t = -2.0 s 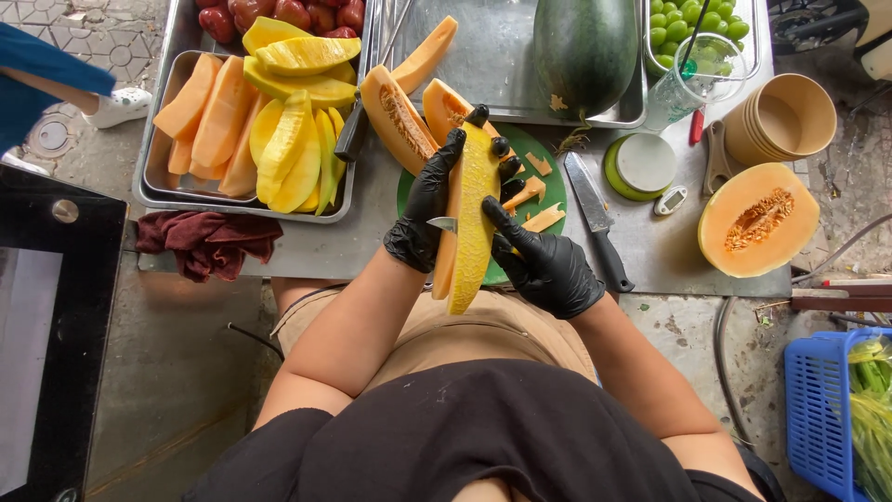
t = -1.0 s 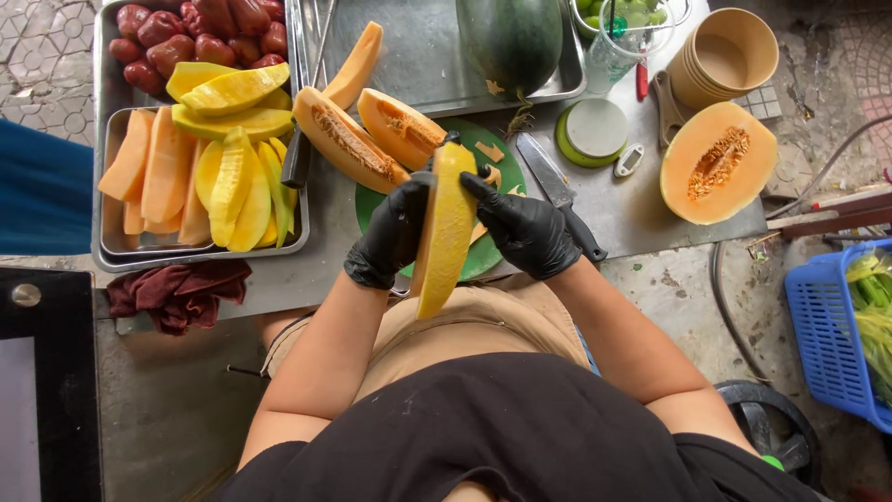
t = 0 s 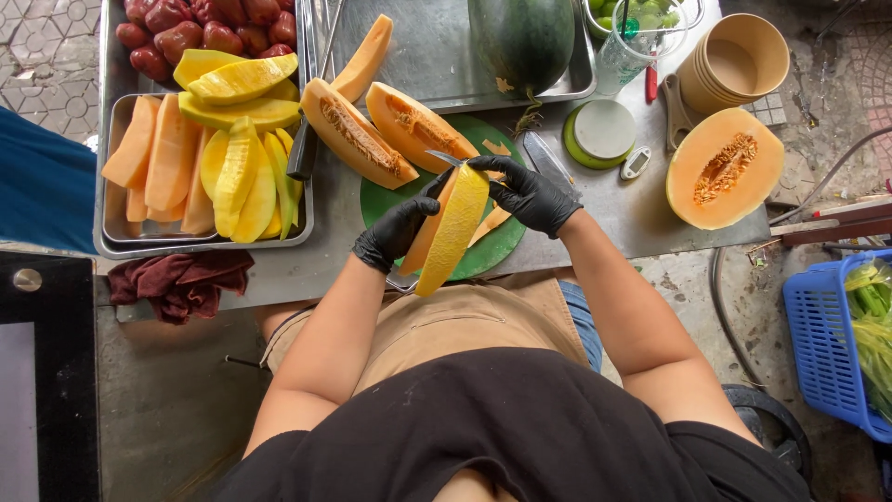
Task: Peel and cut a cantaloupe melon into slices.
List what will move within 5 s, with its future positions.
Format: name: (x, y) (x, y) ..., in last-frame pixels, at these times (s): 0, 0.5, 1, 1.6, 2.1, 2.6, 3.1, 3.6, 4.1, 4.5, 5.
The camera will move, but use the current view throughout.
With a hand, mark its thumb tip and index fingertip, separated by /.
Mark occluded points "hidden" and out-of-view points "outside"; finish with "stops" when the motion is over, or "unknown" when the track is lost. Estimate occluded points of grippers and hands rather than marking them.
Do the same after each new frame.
narrow cantaloupe wedge: (433, 227) (399, 199) (348, 25) outside (323, 42) stops
long cantaloupe wedge: (354, 134) (354, 134) (354, 134) (354, 134) (354, 134) (354, 134) (354, 134) (354, 134) (339, 132) (336, 138) (231, 241)
yellow-handled paring knife: (474, 170) (521, 159) (534, 172) (545, 186) (543, 188) (533, 179) (555, 195) (512, 207) (514, 215) (515, 221) (472, 213)
yellow melon rind strip: (454, 230) (482, 197) (474, 191) stops
left hand: (436, 205)/(462, 171) (392, 176)/(426, 170) (376, 28)/outside (406, 74)/(408, 3) (383, 17)/outside (405, 204)/(387, 191) (399, 196)/(378, 156) (331, 181)/(353, 185) (312, 124)/(334, 111) (313, 119)/(331, 110) (301, 192)/(335, 157)
right hand: (489, 191)/(474, 163) (520, 171)/(511, 141) (546, 196)/(528, 156) (554, 205)/(559, 160) (545, 210)/(556, 156) (528, 205)/(541, 149) (549, 218)/(562, 177) (497, 215)/(500, 173) (508, 223)/(505, 194) (509, 225)/(506, 199) (474, 221)/(465, 199)

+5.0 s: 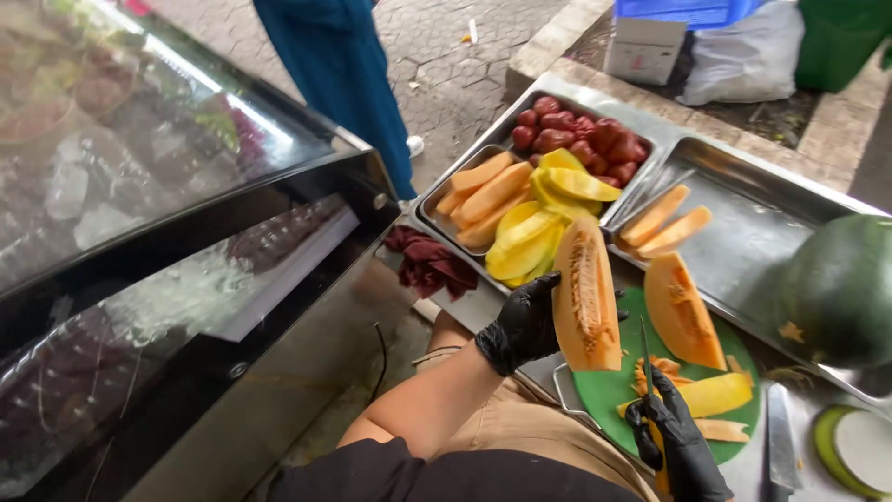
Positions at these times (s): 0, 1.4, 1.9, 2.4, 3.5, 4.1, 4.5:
long cantaloupe wedge: (587, 296) (698, 332) (780, 385) (765, 361) (732, 345) (706, 244) (686, 276)
yellow-handled paring knife: (651, 390) (709, 358) (742, 442) hidden hidden (758, 362) (771, 389)
left hand: (556, 272)/(598, 269) (561, 246)/(583, 231) (474, 171)/(496, 157) (453, 133)/(477, 121) (689, 323)/(741, 329) (665, 237)/(721, 241) (667, 291)/(712, 299)
right hand: (652, 400)/(649, 373) (713, 286)/(685, 282) (731, 270)/(698, 272) (762, 307)/(724, 310) (788, 332)/(738, 335) (775, 370)/(751, 361) (782, 393)/(748, 372)

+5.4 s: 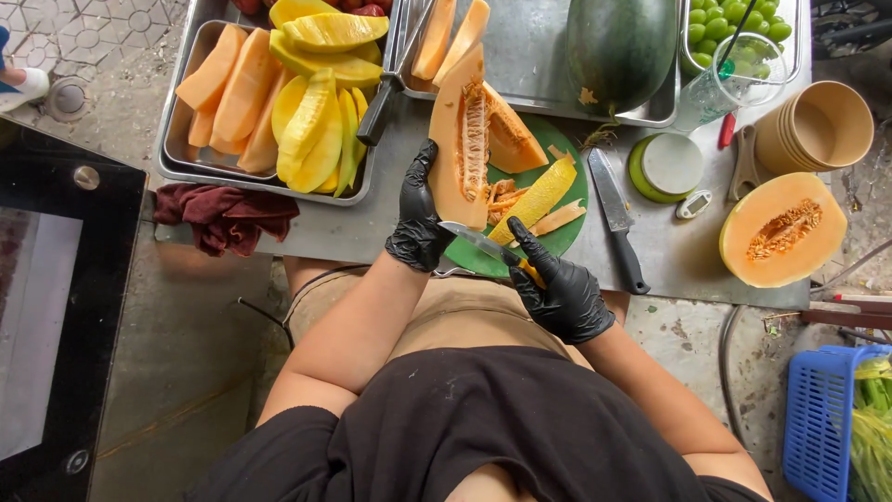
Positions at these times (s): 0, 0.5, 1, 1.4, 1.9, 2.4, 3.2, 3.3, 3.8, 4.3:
long cantaloupe wedge: (461, 142) (465, 144) (483, 200) (467, 244) (444, 192) (492, 152) (466, 144) (467, 142) (477, 155) (491, 183)
yellow-handled paring knife: (505, 254) (511, 259) (537, 209) (508, 206) (537, 201) (601, 170) (501, 255) (498, 249) (486, 227) (512, 196)
left hand: (431, 144)/(466, 133) (435, 145)/(474, 136) (455, 183)/(489, 181) (445, 224)/(475, 231) (419, 185)/(451, 177) (406, 105)/(461, 84) (435, 135)/(478, 128) (435, 135)/(478, 129) (447, 144)/(485, 135) (463, 168)/(499, 165)
right hand: (512, 277)/(517, 222) (518, 273)/(522, 218) (543, 229)/(558, 178) (520, 222)/(536, 180) (531, 219)/(525, 201) (556, 215)/(554, 170) (518, 267)/(509, 222) (518, 268)/(507, 222) (503, 256)/(506, 197) (523, 221)/(535, 166)

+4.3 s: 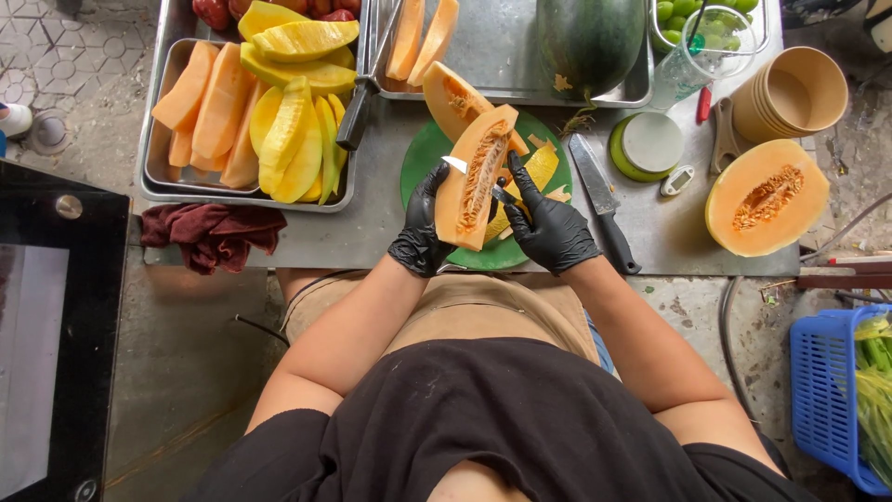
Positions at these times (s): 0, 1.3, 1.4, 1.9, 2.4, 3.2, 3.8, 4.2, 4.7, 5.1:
long cantaloupe wedge: (474, 177) (449, 202) (435, 209) (417, 172) (451, 176) (503, 158) (458, 158) (469, 163) (469, 171) (483, 183)
yellow-handled paring knife: (495, 188) (550, 187) (561, 198) (555, 206) (507, 195) (610, 147) (509, 239) (489, 243) (481, 232) (491, 212)
yellow melon rind strip: hidden hidden hidden hidden hidden hidden hidden hidden (476, 174) (492, 186)
strip of melon seed pulp: (482, 176) (471, 182) (458, 189) (468, 182) hidden hidden hidden hidden hidden hidden
left hand: (443, 164)/(480, 158) (422, 195)/(448, 194) (411, 191)/(431, 188) (382, 174)/(406, 160) (419, 170)/(456, 161) (387, 157)/(455, 142) (406, 87)/(451, 94) (418, 93)/(467, 100) (421, 95)/(475, 100) (450, 107)/(506, 115)
right hand: (509, 212)/(515, 156) (558, 200)/(563, 159) (568, 203)/(573, 165) (545, 224)/(539, 204) (476, 235)/(501, 189) (554, 147)/(564, 144) (516, 250)/(518, 215) (503, 253)/(493, 205) (504, 239)/(490, 197) (518, 236)/(495, 203)

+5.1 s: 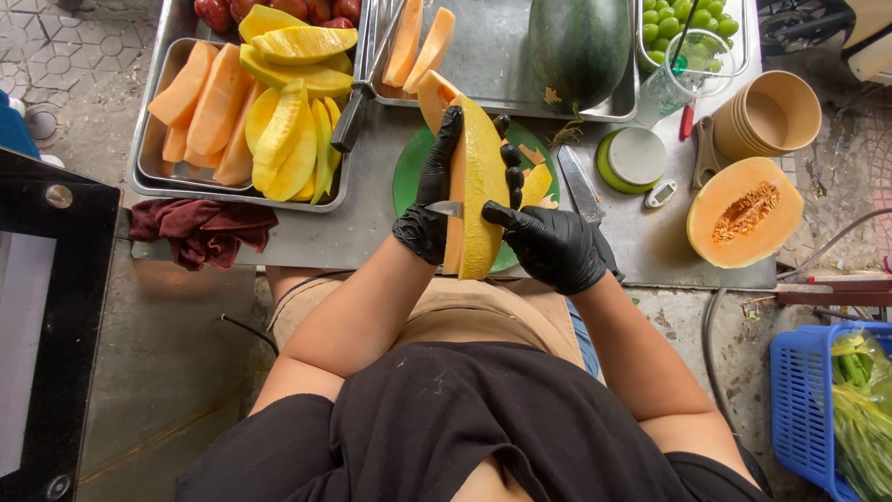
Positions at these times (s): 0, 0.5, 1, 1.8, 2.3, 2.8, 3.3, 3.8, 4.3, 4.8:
long cantaloupe wedge: (475, 187) (476, 200) (481, 208) (486, 206) (470, 201) (455, 181) (455, 180) (461, 187) (469, 192) (473, 199)
yellow-handled paring knife: (482, 215) (490, 218) (495, 207) (522, 169) (520, 199) (541, 209) (497, 249) (489, 234) (498, 217) (506, 196)
yellow melon rind strip: (484, 188) (490, 203) (493, 211) (498, 207) (481, 204) (513, 211) (529, 212) stops
thin yellow melon rind strip: hidden hidden hidden hidden hidden hidden hidden (481, 185) (488, 196) (489, 209)
left hand: (445, 112)/(498, 122) (469, 130)/(524, 134) (468, 132)/(501, 99) (493, 234)/(497, 152) (484, 183)/(478, 146) (428, 133)/(463, 136) (427, 121)/(460, 125) (442, 130)/(465, 131) (455, 137)/(482, 138) (460, 147)/(491, 147)
right hand: (508, 239)/(486, 206) (514, 235)/(501, 195) (521, 227)/(512, 172) (532, 193)/(535, 142) (504, 196)/(509, 165) (525, 212)/(531, 212) (503, 261)/(499, 209) (499, 252)/(489, 214) (510, 236)/(497, 196) (523, 221)/(517, 180)

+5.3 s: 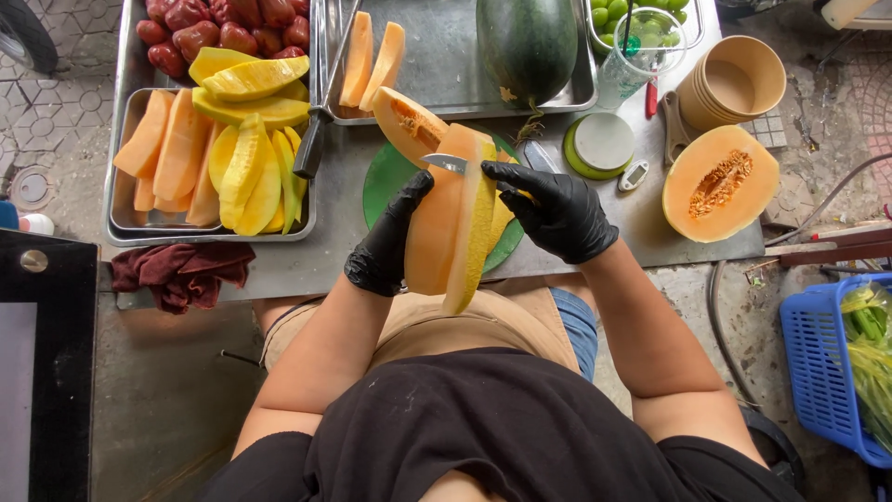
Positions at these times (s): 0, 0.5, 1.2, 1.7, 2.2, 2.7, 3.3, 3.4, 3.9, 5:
long cantaloupe wedge: (446, 213) (440, 230) (366, 101) (458, 47) (438, 70) (406, 62) stops
wide cantaloupe wedge: (410, 124) (410, 124) (410, 124) (410, 124) (410, 124) (410, 124) (410, 124) (403, 148) (384, 160) outside
yellow-handled paring knife: (485, 174) (484, 171) (538, 178) (536, 185) (540, 195) (548, 222) (542, 228) (548, 221) (499, 120) (310, 228)
left hand: (424, 177)/(458, 169) (430, 190)/(460, 183) (368, 57)/(392, 66) (475, 54)/outside (457, 67)/(425, 3) (416, 204)/(395, 179) (407, 145)/(385, 147) (382, 134)/(358, 128) (354, 109)/(354, 95) (111, 384)/(154, 322)
right hand: (502, 200)/(491, 164) (501, 195)/(487, 158) (536, 200)/(539, 171) (543, 227)/(541, 189) (546, 231)/(537, 187) (534, 235)/(556, 200) (522, 230)/(528, 215) (526, 217)/(529, 204) (478, 119)/(484, 129) (307, 230)/(289, 226)

